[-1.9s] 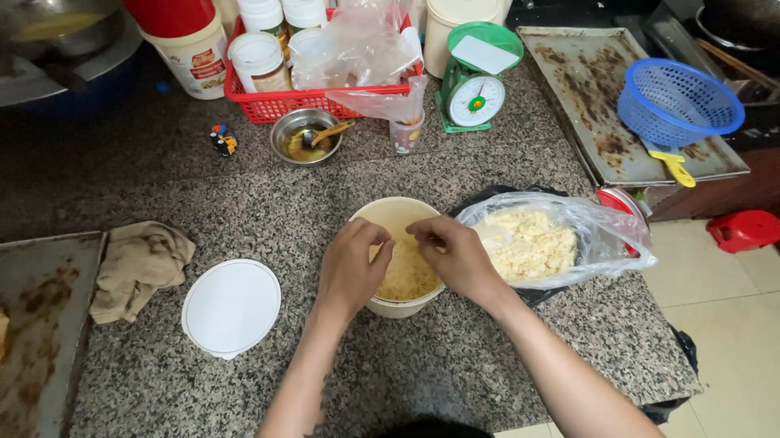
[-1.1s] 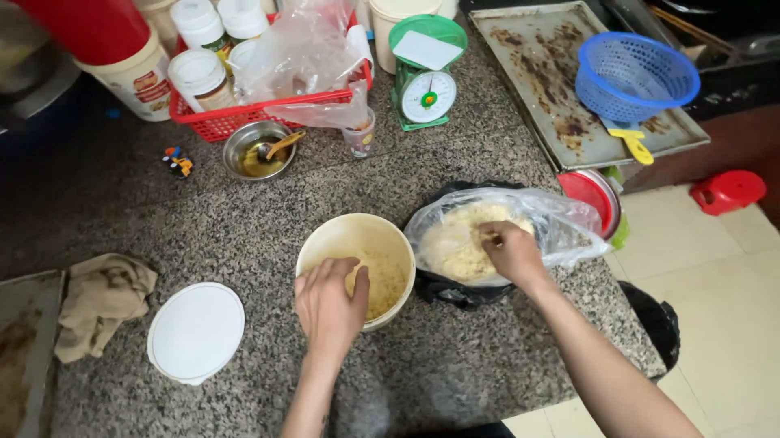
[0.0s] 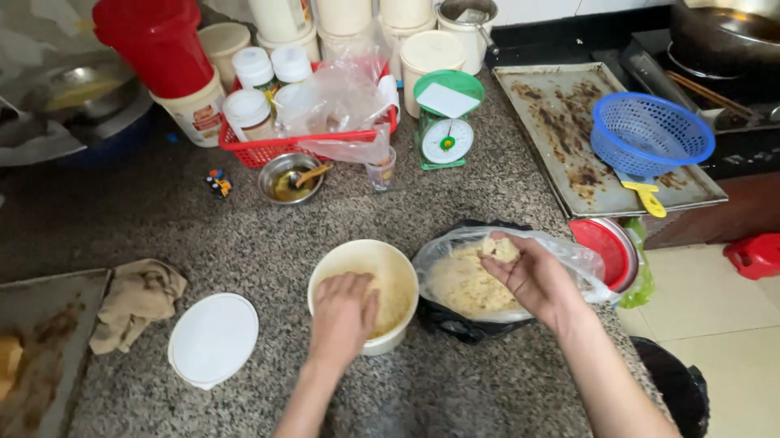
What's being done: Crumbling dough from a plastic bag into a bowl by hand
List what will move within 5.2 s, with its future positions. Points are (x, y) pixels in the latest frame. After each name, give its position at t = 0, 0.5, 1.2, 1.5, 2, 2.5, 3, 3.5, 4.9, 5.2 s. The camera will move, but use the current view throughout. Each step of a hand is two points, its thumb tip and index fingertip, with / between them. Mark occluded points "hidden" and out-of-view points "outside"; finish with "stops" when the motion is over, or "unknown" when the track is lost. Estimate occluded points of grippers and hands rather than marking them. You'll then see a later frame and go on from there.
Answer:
pale lump of dough: (500, 249) (426, 271) (433, 262) (427, 267) (424, 269) (426, 270) (426, 269) (435, 265) (428, 271) (429, 270)
left hand: (376, 294)/(372, 279) (410, 266)/(412, 263) (388, 261)/(394, 265) (407, 271)/(406, 272) (396, 267)/(400, 266) (401, 265)/(403, 274) (394, 266)/(400, 272) (392, 262)/(398, 269) (402, 265)/(408, 266) (401, 263)/(403, 269)
right hand: (510, 237)/(496, 238) (415, 273)/(410, 260) (421, 261)/(416, 259) (413, 268)/(410, 268) (411, 265)/(407, 271) (410, 266)/(406, 270) (409, 265)/(406, 268) (420, 259)/(414, 263) (408, 268)/(403, 269) (412, 268)/(409, 269)

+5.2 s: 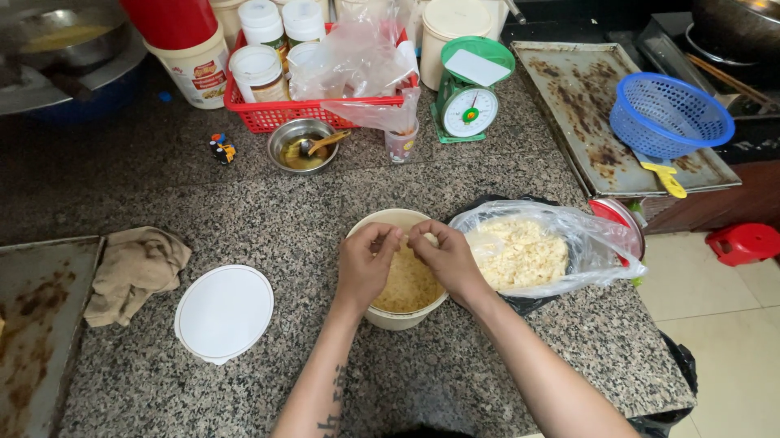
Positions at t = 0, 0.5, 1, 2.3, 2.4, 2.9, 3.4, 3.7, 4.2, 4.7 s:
left hand: (398, 229)/(401, 236) (405, 232)/(407, 228) (406, 235)/(407, 233) (386, 226)/(390, 230) (380, 222)/(386, 231) (388, 227)/(391, 233) (415, 244)/(413, 231) (404, 234)/(404, 238) (391, 226)/(392, 230) (389, 226)/(390, 228)
right hand: (409, 236)/(406, 237) (401, 237)/(402, 232) (410, 238)/(417, 220) (411, 232)/(407, 235) (414, 228)/(409, 232) (416, 231)/(411, 232) (416, 240)/(415, 204) (423, 243)/(410, 217) (424, 225)/(415, 223) (419, 229)/(410, 227)

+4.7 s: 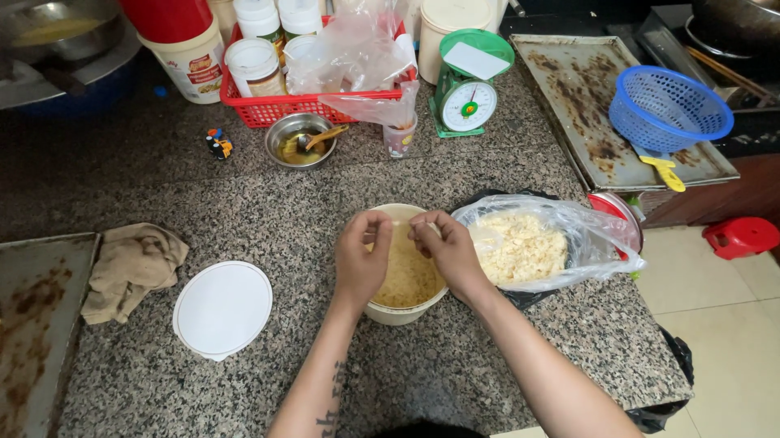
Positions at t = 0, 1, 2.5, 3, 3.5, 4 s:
left hand: (387, 222)/(388, 224) (381, 226)/(383, 227) (406, 234)/(405, 235) (389, 228)/(389, 232) (403, 231)/(401, 234) (391, 227)/(391, 221)

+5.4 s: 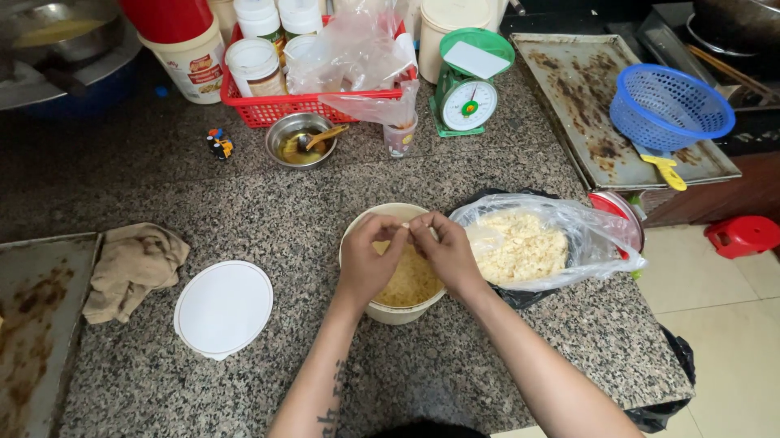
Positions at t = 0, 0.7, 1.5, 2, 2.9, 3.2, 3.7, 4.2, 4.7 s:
left hand: (405, 231)/(403, 228) (385, 224)/(390, 231) (403, 232)/(403, 236) (406, 237)/(398, 228) (390, 226)/(392, 230) (403, 230)/(400, 230) (389, 226)/(389, 232) (400, 229)/(401, 231) (396, 226)/(396, 228)
right hand: (414, 221)/(410, 228) (422, 220)/(416, 225) (413, 223)/(409, 223) (422, 235)/(420, 201) (415, 220)/(410, 224) (407, 225)/(406, 230) (434, 212)/(415, 223) (420, 227)/(409, 214) (409, 229)/(406, 229)

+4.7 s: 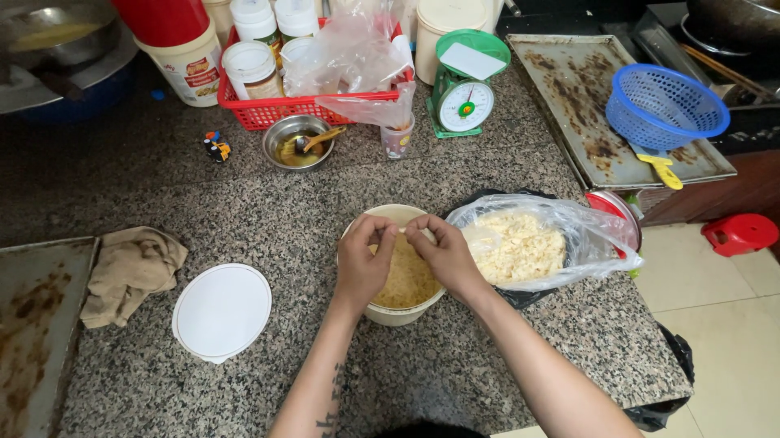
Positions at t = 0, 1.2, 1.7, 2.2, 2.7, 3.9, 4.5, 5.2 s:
right hand: (407, 230)/(404, 230) (404, 229)/(402, 233) (400, 231)/(402, 233) (411, 224)/(406, 230) (437, 210)/(420, 201) (402, 231)/(401, 229) (400, 240)/(404, 225) (414, 230)/(401, 220)

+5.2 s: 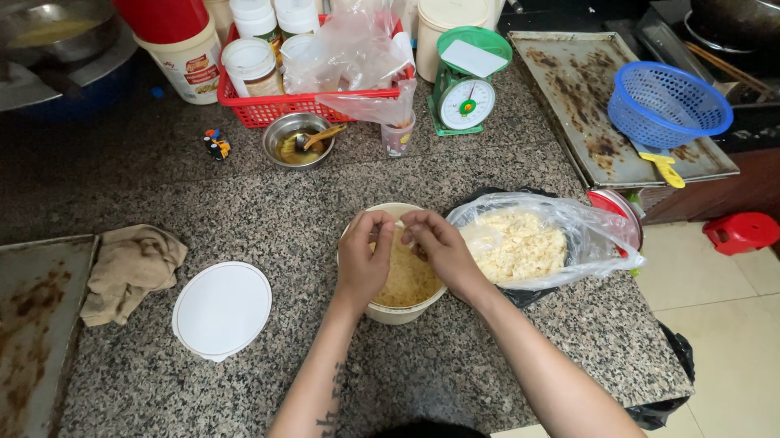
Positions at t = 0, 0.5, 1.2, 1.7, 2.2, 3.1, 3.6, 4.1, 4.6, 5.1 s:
pale lump of dough: (414, 231) (424, 230) (430, 227) (431, 231) (418, 235) (427, 228) (424, 235) (424, 235) (416, 233) (411, 229)
left hand: (389, 222)/(393, 225) (390, 226)/(390, 220) (367, 218)/(373, 222) (390, 222)/(391, 226) (407, 234)/(406, 226) (382, 226)/(381, 229) (395, 229)/(395, 235) (398, 230)/(398, 235) (397, 235)/(392, 228) (394, 226)/(395, 229)
right hand: (416, 228)/(402, 219) (407, 227)/(404, 226) (420, 220)/(412, 221) (416, 222)/(411, 225) (415, 246)/(410, 202) (416, 222)/(411, 224) (404, 230)/(402, 231) (403, 230)/(402, 226) (417, 234)/(410, 202) (419, 239)/(405, 212)

